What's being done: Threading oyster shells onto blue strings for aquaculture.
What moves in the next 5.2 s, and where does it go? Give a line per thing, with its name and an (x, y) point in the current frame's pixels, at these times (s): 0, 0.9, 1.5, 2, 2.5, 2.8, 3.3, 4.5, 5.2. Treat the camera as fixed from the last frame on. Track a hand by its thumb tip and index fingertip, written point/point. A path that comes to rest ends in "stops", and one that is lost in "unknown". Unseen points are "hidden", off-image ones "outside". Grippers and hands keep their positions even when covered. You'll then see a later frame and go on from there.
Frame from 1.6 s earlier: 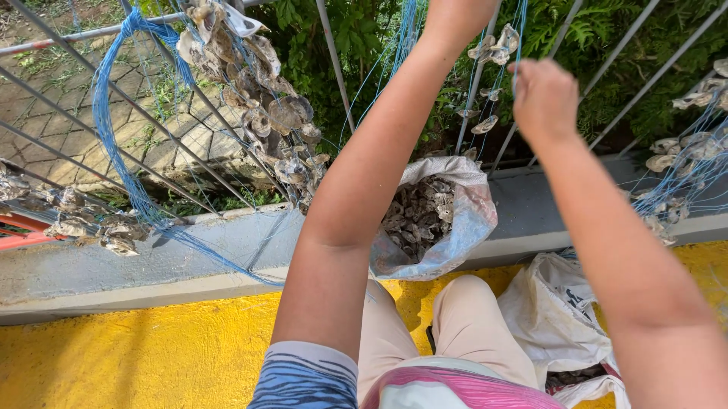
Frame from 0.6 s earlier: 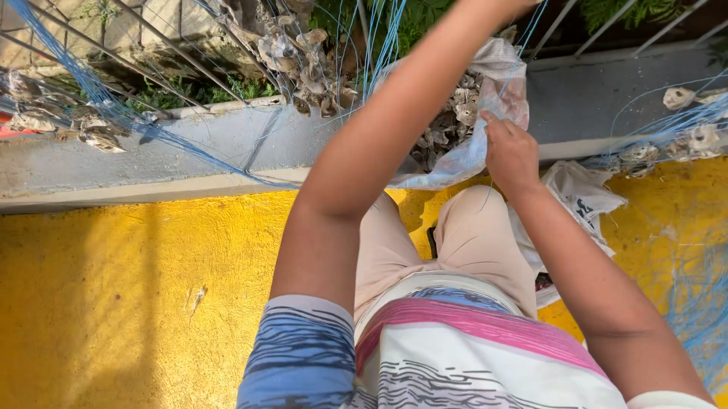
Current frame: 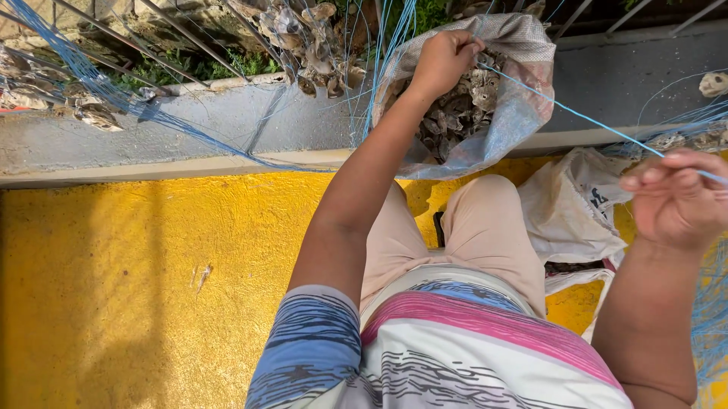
blue string: (574, 114) (545, 189) (575, 102) (584, 100) (494, 139) (495, 139) outside outside outside
elongated white oyster shell: hidden hidden (472, 128) (478, 132) (499, 155) (497, 166) (522, 106) hidden hidden
left hand: (475, 47)/(480, 45) (450, 131)/(451, 132) (464, 132)/(480, 114) (465, 135)/(484, 116) (486, 140)/(488, 129) (482, 147)/(486, 133) (473, 77)/(496, 54) outside outside
right hand: (685, 180)/(670, 177) (605, 173)/(615, 160) (513, 148)/(515, 144) (512, 146)/(515, 141) (491, 145)/(493, 117) (524, 150)/(518, 141) (550, 172)/(547, 161) (696, 64)/(685, 61) outside

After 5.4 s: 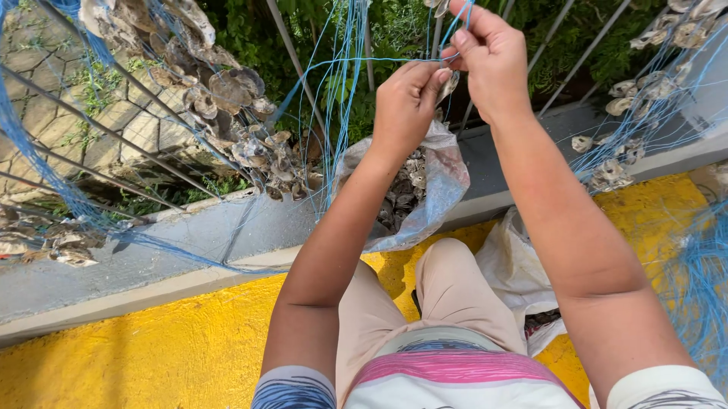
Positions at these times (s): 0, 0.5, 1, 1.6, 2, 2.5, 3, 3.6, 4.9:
blue string: (432, 60) (449, 60) (452, 115) (447, 128) (432, 148) (413, 136) (465, 217) (480, 196) (463, 136)
elongated white oyster shell: (448, 84) (411, 90) (440, 86) (440, 112) (453, 73) stops
left hand: (444, 71)/(442, 65) (432, 66)/(431, 63) (441, 71)/(443, 65) (447, 83)/(453, 76) (430, 184)/(438, 181) (406, 182)/(412, 180) (402, 175)/(409, 172) (408, 195)/(409, 197) (424, 166)/(428, 156)
right hand: (456, 33)/(450, 7) (471, 47)/(463, 28) (456, 168)/(446, 164) (424, 234)/(429, 235) (431, 239)/(432, 237) (478, 276)/(476, 272) (530, 218)/(507, 211) (520, 213)/(517, 206) (468, 166)/(470, 163)

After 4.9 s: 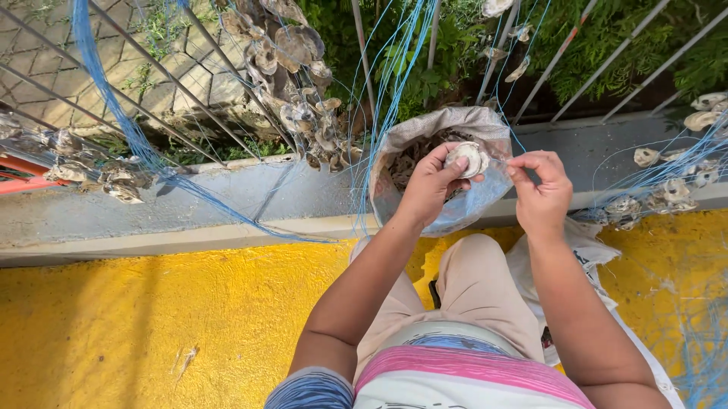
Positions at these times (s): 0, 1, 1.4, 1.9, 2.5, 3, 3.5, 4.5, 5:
blue string: (512, 134) (472, 138) (443, 141) (474, 142) (475, 185) (506, 114) (511, 118) (473, 194) (466, 199)
round white oyster shell: (468, 159) (488, 201) (474, 199) (471, 182) (462, 167) (490, 176) (498, 172) (496, 166) (457, 160)
left hand: (463, 159)/(470, 150) (485, 190)/(484, 178) (469, 194)/(475, 184) (459, 182)/(471, 166) (458, 151)/(472, 130) (480, 154)/(487, 152) (487, 150)/(483, 148) (496, 152)/(494, 149) (475, 162)/(472, 146)
right hand: (511, 167)/(513, 164) (496, 194)/(502, 168) (525, 220)/(521, 216) (517, 208)/(521, 193) (484, 226)/(485, 220) (510, 122)/(508, 122) (503, 130)/(496, 115) (470, 242)/(463, 223) (478, 250)/(468, 230)

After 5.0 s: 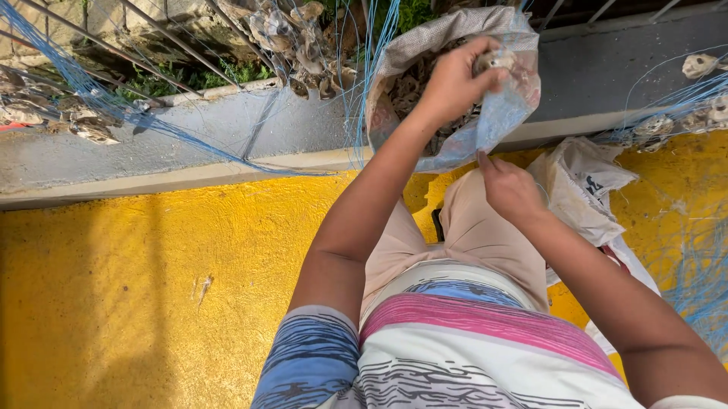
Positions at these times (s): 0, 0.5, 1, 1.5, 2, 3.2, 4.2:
blue string: (487, 119) (536, 122) (516, 95) (497, 88) (517, 99) (519, 108) (514, 101)
round white oyster shell: (494, 64) (478, 34) (504, 14) outside stops
small gray and white oyster shell: hidden hidden hidden (452, 106) (446, 152) (443, 134) hidden
left hand: (502, 71)/(499, 49) (479, 57)/(476, 24) (428, 141)/(428, 129) (446, 111)/(448, 97) (421, 145)/(424, 132) (443, 113)/(438, 107) (420, 74)/(421, 63)
right hand: (495, 177)/(486, 156) (615, 193)/(607, 170) (548, 147)/(543, 139) (549, 138)/(558, 137) (573, 150)/(582, 150) (560, 160)/(568, 160) (567, 157)/(575, 156)

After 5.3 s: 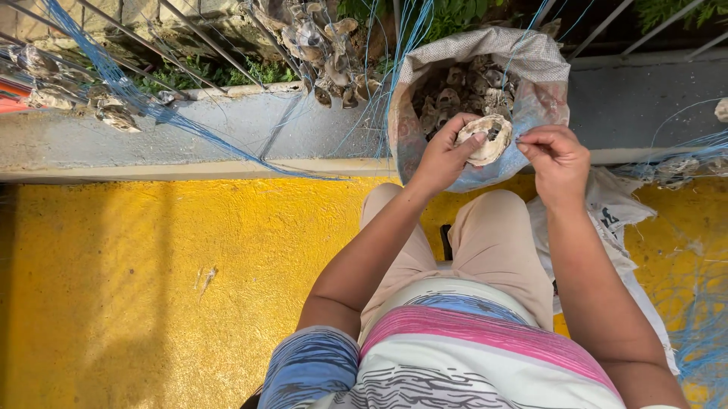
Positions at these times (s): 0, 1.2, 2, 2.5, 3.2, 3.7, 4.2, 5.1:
blue string: (506, 91) (509, 116) (517, 148) (510, 146) (531, 157) (505, 153) (499, 149) (520, 136)
large cream oyster shell: (486, 139) (492, 193) (484, 192) (490, 199) (491, 188) (479, 205) (470, 206) (479, 217)
left hand: (484, 136)/(487, 126) (498, 186)/(492, 179) (488, 171)/(487, 173) (498, 187)/(497, 183) (491, 178)/(489, 176) (487, 191)/(487, 185) (476, 189)/(476, 183) (489, 193)/(485, 198)
right hand: (523, 144)/(526, 139) (498, 186)/(503, 178) (547, 147)/(555, 146) (503, 170)/(497, 162) (513, 180)/(509, 177) (472, 228)/(471, 227) (514, 206)/(506, 198) (494, 182)/(484, 173)

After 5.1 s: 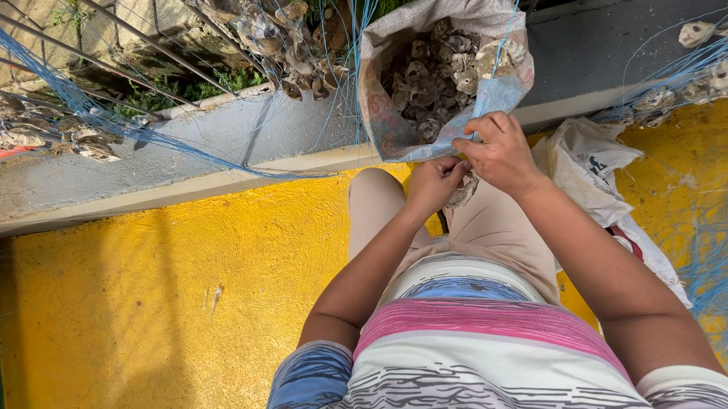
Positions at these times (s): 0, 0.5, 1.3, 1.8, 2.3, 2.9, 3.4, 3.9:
blue string: (486, 100) (479, 104) (502, 120) (522, 121) (528, 131) (491, 139) (494, 145) (437, 53)
large cream oyster shell: (462, 189) (465, 178) (474, 165) hidden hidden (461, 200) (458, 205) (428, 116)
left hand: (467, 163)/(464, 169) (467, 154)/(464, 161) (472, 164)/(468, 160) (486, 176)/(482, 168) (480, 191)/(477, 180) (464, 185)/(462, 181) (464, 190)/(464, 187) (424, 92)/(424, 93)
right hand: (468, 150)/(457, 143) (474, 154)/(475, 144) (480, 163)/(482, 161) (496, 179)/(506, 177) (506, 185)/(507, 173) (472, 203)/(469, 203) (466, 215)/(464, 215) (474, 165)/(472, 144)

